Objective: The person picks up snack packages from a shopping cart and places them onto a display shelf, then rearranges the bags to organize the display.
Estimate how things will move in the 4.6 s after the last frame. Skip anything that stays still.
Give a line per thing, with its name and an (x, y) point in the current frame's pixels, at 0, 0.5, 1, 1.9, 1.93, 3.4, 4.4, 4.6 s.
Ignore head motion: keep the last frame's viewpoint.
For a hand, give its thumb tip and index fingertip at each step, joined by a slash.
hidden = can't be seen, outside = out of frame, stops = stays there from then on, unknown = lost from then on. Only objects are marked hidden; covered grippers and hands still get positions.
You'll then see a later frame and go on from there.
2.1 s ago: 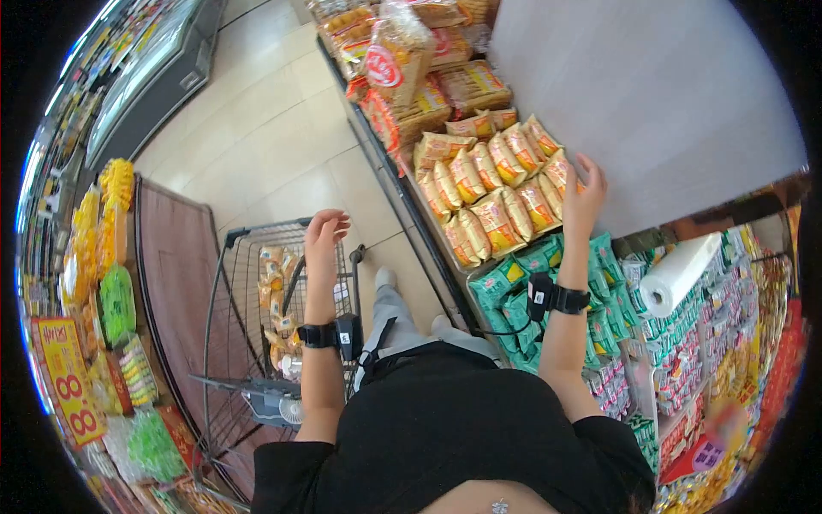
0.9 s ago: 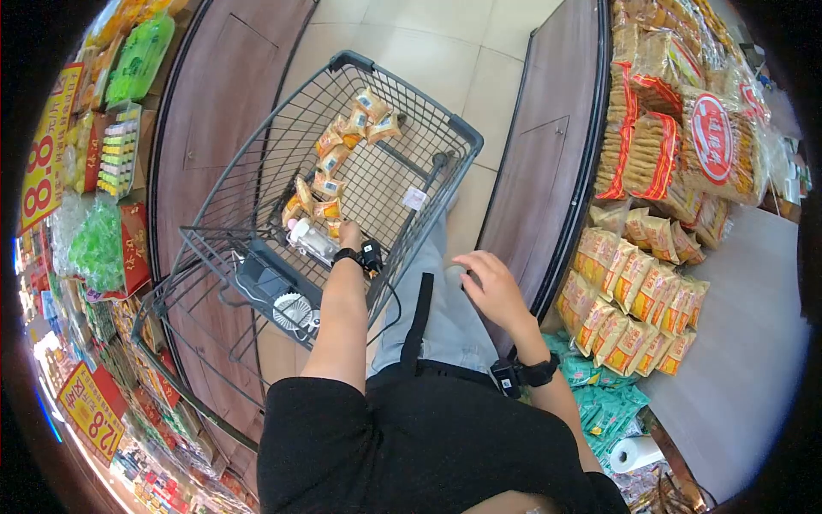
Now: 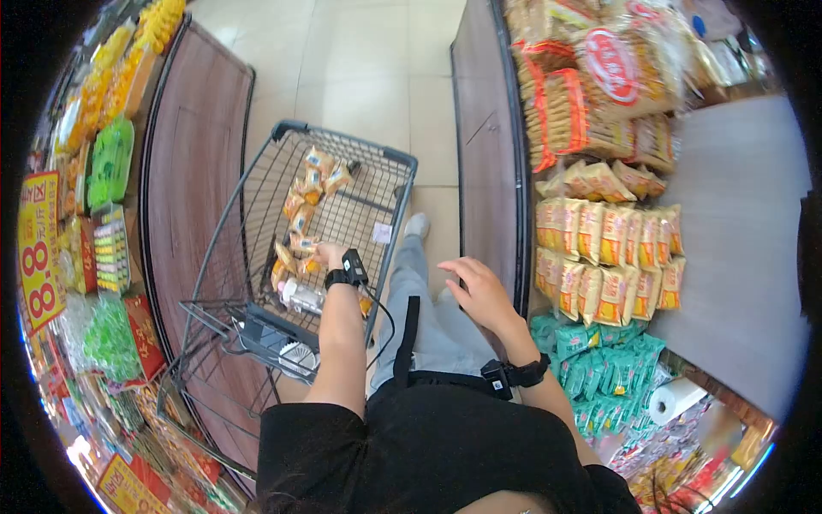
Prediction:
yellow-orange snack bag: (313, 263) (599, 254) (656, 338) (674, 326) (673, 327) (658, 335) (651, 332) (650, 334)
left hand: (317, 243)/(321, 241) (582, 290)/(593, 248) (616, 365)/(647, 347) unknown
right hand: (451, 282)/(445, 267) (587, 314)/(594, 295) (638, 348)/(653, 331) (669, 337)/(681, 325) (669, 337)/(680, 325) (655, 346)/(668, 330) (647, 345)/(657, 327) (647, 346)/(657, 328)

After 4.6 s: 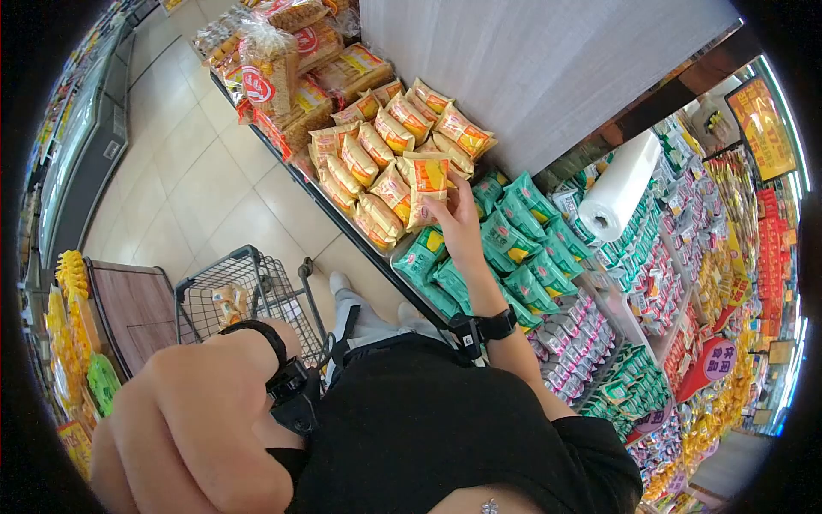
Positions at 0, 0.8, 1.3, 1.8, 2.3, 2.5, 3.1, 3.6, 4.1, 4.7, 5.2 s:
yellow-orange snack bag: (426, 186) (434, 184) (468, 160) (457, 166) (464, 141) (461, 148) (461, 150) (459, 150) (444, 151) stops
left hand: outside/(184, 477) outside (400, 226)/(395, 224) (432, 191)/(427, 170) (441, 128)/(437, 105) (436, 140)/(442, 117) (432, 143)/(447, 121) (433, 148)/(443, 122) (271, 215)/(273, 212) (256, 346)/(258, 340) (278, 366)/(286, 359)
right hand: (426, 198)/(441, 175) (433, 197)/(452, 170) (464, 175)/(485, 151) (455, 178)/(480, 157) (472, 160)/(490, 154) (474, 163)/(491, 150) (471, 160)/(489, 151) (468, 164)/(489, 150) (441, 177)/(449, 156) (294, 299)/(282, 292) (275, 310)/(268, 305)

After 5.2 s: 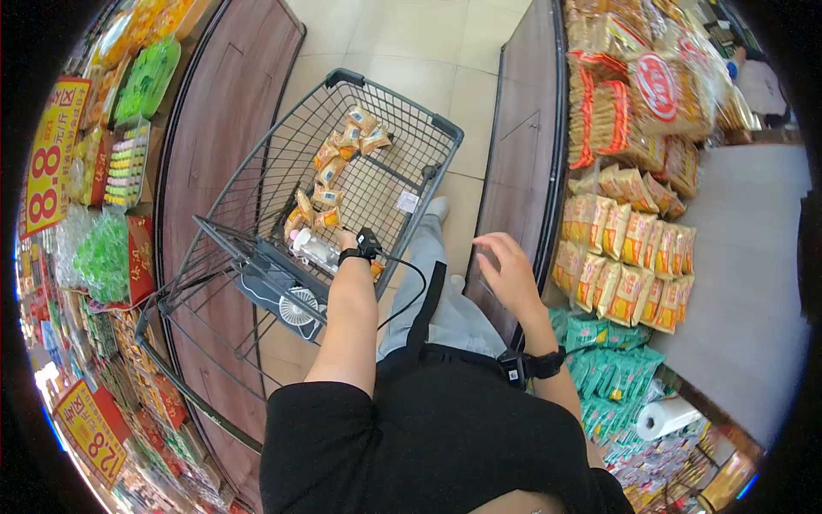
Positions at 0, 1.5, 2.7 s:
yellow-orange snack bag: hidden (338, 214) (685, 347)
left hand: (337, 224)/(350, 226) (329, 204)/(334, 201) (653, 340)/(662, 334)
right hand: (483, 258)/(480, 244) (490, 221)/(487, 210) (670, 359)/(685, 354)

